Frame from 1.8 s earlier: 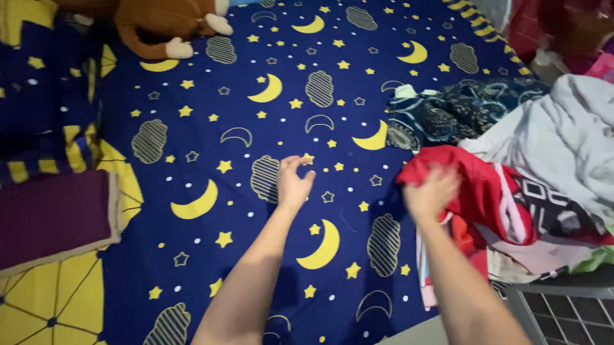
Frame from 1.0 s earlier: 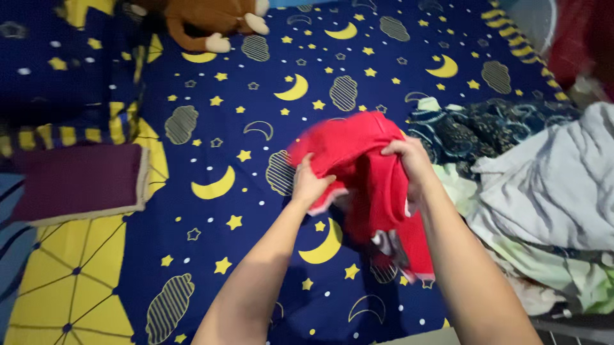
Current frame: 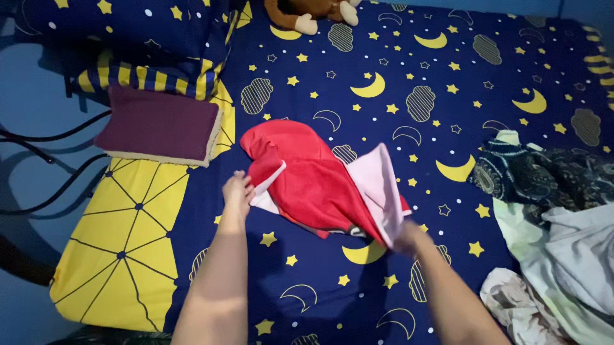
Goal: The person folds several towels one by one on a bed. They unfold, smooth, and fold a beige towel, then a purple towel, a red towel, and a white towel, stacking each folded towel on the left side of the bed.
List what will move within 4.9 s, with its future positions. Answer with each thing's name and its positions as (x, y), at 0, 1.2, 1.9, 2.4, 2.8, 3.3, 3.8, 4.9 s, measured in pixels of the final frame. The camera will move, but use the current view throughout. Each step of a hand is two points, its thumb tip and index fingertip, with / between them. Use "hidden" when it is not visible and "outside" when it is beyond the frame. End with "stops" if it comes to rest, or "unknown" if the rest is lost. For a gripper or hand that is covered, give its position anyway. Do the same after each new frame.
red printed hooded towel: (321, 187) (301, 187) (313, 134) (298, 120) (295, 168) (335, 134) (333, 140) (297, 142)
left hand: (238, 171)/(245, 172) (264, 163)/(257, 161) (181, 111)/(216, 111) (159, 111)/(177, 95) (149, 99)/(160, 82) (74, 20)/(103, 20) (47, 0)/(79, 5) outside
right hand: (395, 241)/(396, 227) (332, 207)/(326, 202) (417, 155)/(382, 147) (465, 106)/(432, 96) (436, 99)/(417, 104) (568, 43)/(559, 35) (605, 18)/(574, 29) (520, 40)/(514, 49)

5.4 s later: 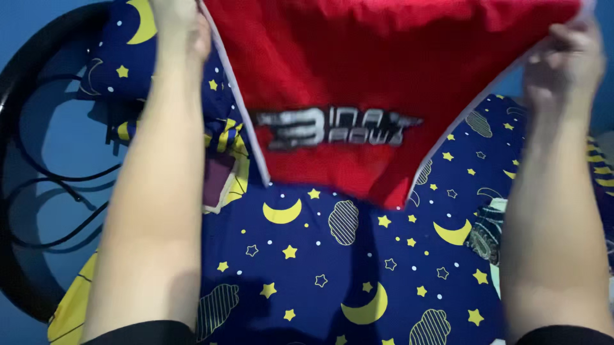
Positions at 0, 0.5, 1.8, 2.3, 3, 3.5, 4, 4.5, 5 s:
red printed hooded towel: (350, 96) (336, 190) (318, 221) (318, 214) (309, 208) (312, 202) (324, 220) (326, 218) (325, 210)
left hand: outside (246, 201)/(247, 201) (336, 221)/(337, 215) (366, 186)/(359, 179) (382, 180)/(383, 168) (385, 184)/(392, 172) (295, 198)/(293, 188) (260, 265)/(243, 272) (243, 243)/(246, 235)
right hand: (553, 38)/(562, 32) (445, 232)/(441, 230) (393, 259)/(396, 256) (392, 196)/(390, 195) (393, 180)/(396, 172) (383, 193)/(388, 191) (382, 235)/(399, 225) (388, 293)/(401, 281) (396, 280)/(395, 262)

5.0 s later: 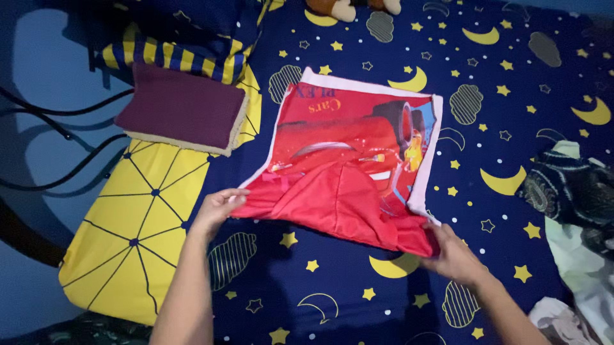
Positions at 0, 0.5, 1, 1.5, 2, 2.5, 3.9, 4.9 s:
red printed hooded towel: (345, 168) (341, 210) (358, 178) (360, 168) (360, 162) (360, 162) (348, 168) (332, 166)
left hand: (245, 204)/(249, 195) (231, 254)/(234, 254) (277, 123)/(270, 133) (289, 96)/(286, 101) (338, 154)/(332, 136) (283, 172)/(271, 154) (288, 174)/(290, 170) (294, 172)/(300, 169)
right hand: (426, 252)/(425, 231) (428, 303)/(425, 285) (468, 175)/(458, 178) (460, 144)/(453, 149) (412, 152)/(427, 142) (406, 192)/(422, 178) (312, 193)/(311, 188) (364, 129)/(359, 129)

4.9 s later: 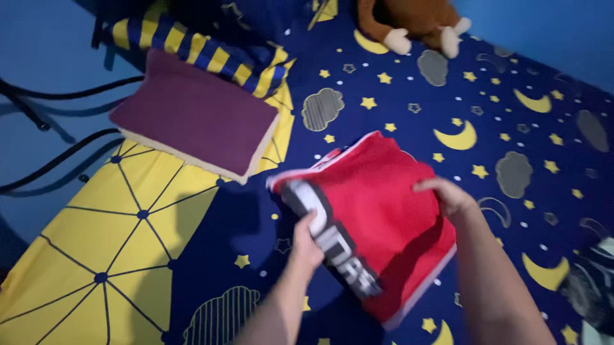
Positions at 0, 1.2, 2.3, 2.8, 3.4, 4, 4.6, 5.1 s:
red printed hooded towel: (369, 220) (383, 215) (371, 252) (374, 238) (374, 240) (376, 240) (276, 164) (210, 104)
left hand: (322, 217)/(328, 215) (317, 232)/(318, 230) (327, 205)/(324, 205) (344, 214)/(331, 185) (361, 232)/(364, 206) (315, 227)/(307, 230) (198, 167)/(191, 154) (136, 101)/(116, 90)
right hand: (414, 184)/(404, 181) (428, 245)/(417, 241) (441, 242)/(431, 245) (413, 245)/(418, 243) (368, 232)/(377, 210) (407, 250)/(421, 258) (318, 187)/(315, 180) (248, 123)/(254, 116)

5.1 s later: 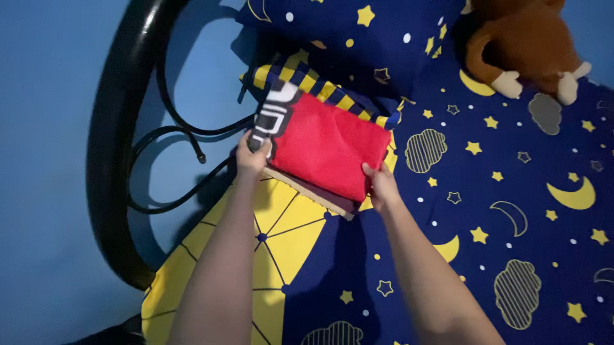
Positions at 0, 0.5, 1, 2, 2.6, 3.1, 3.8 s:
red printed hooded towel: (321, 142) (319, 149) (283, 150) stops
left hand: (269, 140)/(253, 130) (326, 170)/(313, 141) (330, 184)/(319, 153) outside outside outside (531, 247)/(522, 239)
right hand: (364, 166)/(366, 158) (343, 170)/(360, 148) (360, 192)/(373, 174) outside outside outside outside

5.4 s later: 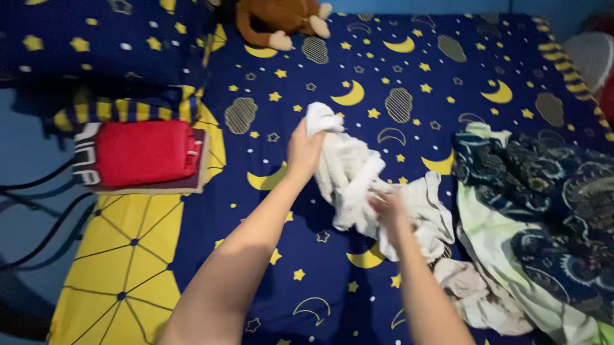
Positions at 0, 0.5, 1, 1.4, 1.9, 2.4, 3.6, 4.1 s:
white towel: (369, 187) (316, 192) (348, 135) (335, 214) (324, 221) (321, 197) (330, 61) (294, 197)
left hand: (323, 127)/(319, 116) (228, 125)/(228, 129) (173, 75)/(176, 60) (276, 159)/(283, 159) (189, 126)/(196, 122) (139, 119)/(150, 112) outside (176, 242)/(164, 242)
right hand: (408, 191)/(389, 192) (402, 136)/(395, 126) (477, 110)/(465, 86) (409, 146)/(403, 147) (457, 148)/(445, 148) (476, 132)/(467, 124) outside (410, 243)/(413, 244)

